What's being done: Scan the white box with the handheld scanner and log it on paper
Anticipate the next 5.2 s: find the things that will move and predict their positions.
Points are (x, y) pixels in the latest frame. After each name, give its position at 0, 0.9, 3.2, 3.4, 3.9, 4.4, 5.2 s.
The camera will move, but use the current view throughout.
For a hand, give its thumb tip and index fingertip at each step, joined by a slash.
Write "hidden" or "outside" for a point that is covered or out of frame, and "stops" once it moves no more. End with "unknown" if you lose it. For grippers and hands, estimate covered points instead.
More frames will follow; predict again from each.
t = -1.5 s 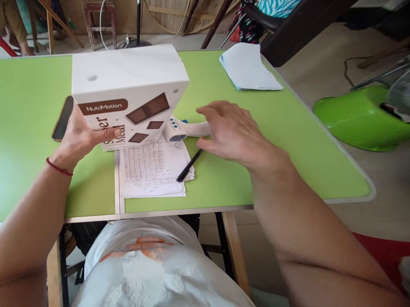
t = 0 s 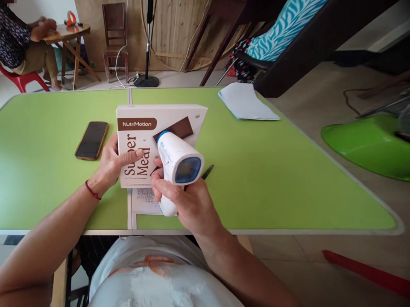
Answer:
white NutriMotion box: (154, 143) (153, 141) (145, 123) stops
white and blue handheld scanner: (176, 166) (175, 165) (195, 152) stops
black pen: (206, 174) (206, 174) (202, 190) (254, 189) (228, 203) (223, 205) (222, 206)
left hand: (144, 153)/(133, 139) (143, 152)/(132, 139) (140, 155)/(130, 139) (164, 184)/(167, 177) (160, 192)/(167, 189) stops
right hand: (153, 182)/(158, 182) (149, 181)/(155, 180) (214, 180)/(209, 184) (216, 180)/(221, 182) (188, 196)/(189, 194) (183, 194)/(186, 199) (185, 194)/(187, 199)

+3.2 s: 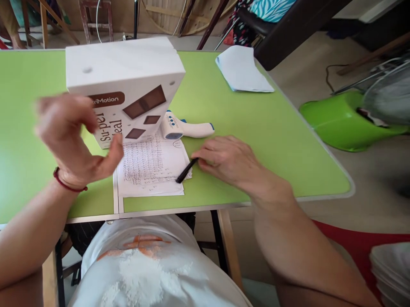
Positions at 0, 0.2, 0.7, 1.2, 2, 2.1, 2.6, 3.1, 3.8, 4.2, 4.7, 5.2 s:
black pen: (188, 169) (242, 165) (214, 181) (208, 184) stops
left hand: (119, 132)/(105, 112) (150, 166)/(153, 158) (146, 174)/(153, 171) stops
right hand: (200, 158)/(195, 162) (203, 157)/(208, 159) (174, 176)/(175, 173) (169, 175)/(172, 179) stops

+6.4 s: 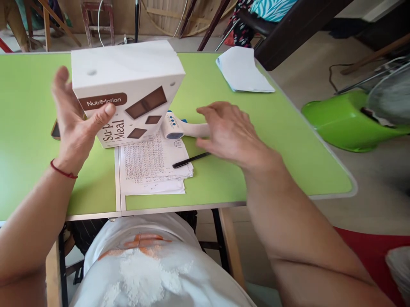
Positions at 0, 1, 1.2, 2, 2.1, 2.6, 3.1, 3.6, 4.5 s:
white NutriMotion box: (127, 92) (136, 118) (138, 119) (138, 119) (138, 119) (139, 104) (131, 101) (131, 93) (131, 93)
white and blue handheld scanner: (183, 128) (167, 147) (160, 144) (159, 143) (158, 143) (200, 118) (181, 133) (189, 133) (189, 133)
black pen: (192, 159) (192, 159) (192, 159) (192, 159) (192, 159) (192, 159) (192, 159) (199, 157) (210, 181)
left hand: (118, 115)/(76, 61) (125, 127)/(117, 113) (125, 127)/(116, 111) (125, 126)/(116, 111) (125, 127)/(116, 110) (124, 133)/(106, 101) (101, 121)/(83, 79) (150, 167)/(148, 170) (147, 176)/(152, 177)
right hand: (198, 139)/(194, 114) (135, 173)/(142, 160) (133, 166)/(140, 159) (133, 164)/(140, 160) (131, 165)/(140, 161) (182, 149)/(185, 122) (186, 141)/(182, 127) (206, 157)/(203, 158) (170, 175)/(176, 181)

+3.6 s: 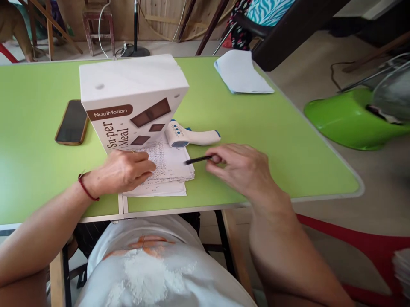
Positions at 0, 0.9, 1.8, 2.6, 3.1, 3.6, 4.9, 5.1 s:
black pen: (200, 159) (203, 179) (202, 179) (204, 179) (206, 178) (207, 180) (207, 183) (185, 167)
left hand: (152, 170)/(150, 173) (149, 178)/(154, 180) (149, 179)/(153, 180) (148, 179)/(152, 180) (148, 179)/(152, 181) (148, 179)/(152, 181) (153, 171)/(150, 173) (130, 139)/(118, 130)
right hand: (207, 159)/(203, 160) (172, 177)/(178, 183) (173, 178)/(178, 184) (174, 177)/(180, 183) (177, 177)/(180, 183) (178, 177)/(180, 184) (197, 165)/(192, 163) (201, 160)/(194, 158)

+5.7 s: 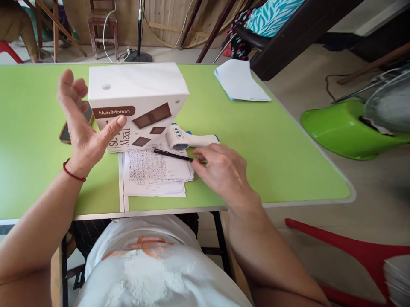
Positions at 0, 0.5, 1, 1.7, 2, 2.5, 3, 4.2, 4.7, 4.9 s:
white NutriMotion box: (136, 107) (135, 107) (130, 110) (132, 113) (133, 119) (137, 123) (138, 124) (132, 115) (126, 103) (124, 100)
white and blue handheld scanner: (190, 139) (180, 136) hidden hidden (174, 144) (159, 141) (160, 143) (172, 138) (184, 136) (184, 136)
black pen: (176, 155) (197, 163) stops
left hand: (128, 121)/(78, 72) (129, 138)/(114, 106) (122, 121)/(112, 108) (123, 120)/(109, 106) (122, 123)/(106, 111) (126, 125)/(110, 115) (126, 125)/(112, 114) (124, 123)/(107, 106) (119, 126)/(101, 100) (109, 119)/(93, 91)
right hand: (196, 157)/(191, 155) (188, 148)/(182, 132) (227, 124)/(206, 119) (197, 134)/(189, 122) (148, 161)/(147, 147) (138, 161)/(141, 153) (139, 159)/(142, 155) (149, 160)/(157, 153) (185, 145)/(183, 130) (186, 147)/(185, 133)

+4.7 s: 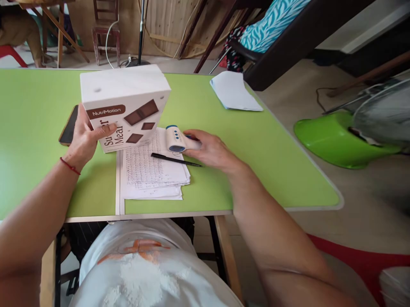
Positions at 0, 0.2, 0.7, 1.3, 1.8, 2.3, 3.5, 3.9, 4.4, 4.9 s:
black pen: (176, 159) (176, 159) (205, 148) (215, 192) stops
left hand: (117, 129)/(101, 104) (108, 122)/(93, 95) (151, 171)/(153, 160) (150, 179)/(157, 183) stops
right hand: (181, 150)/(179, 135) (182, 152)/(182, 138) (189, 167)/(193, 168) (177, 182)/(182, 187) (174, 182)/(180, 187) (174, 183)/(180, 188) (176, 182)/(182, 188) stops

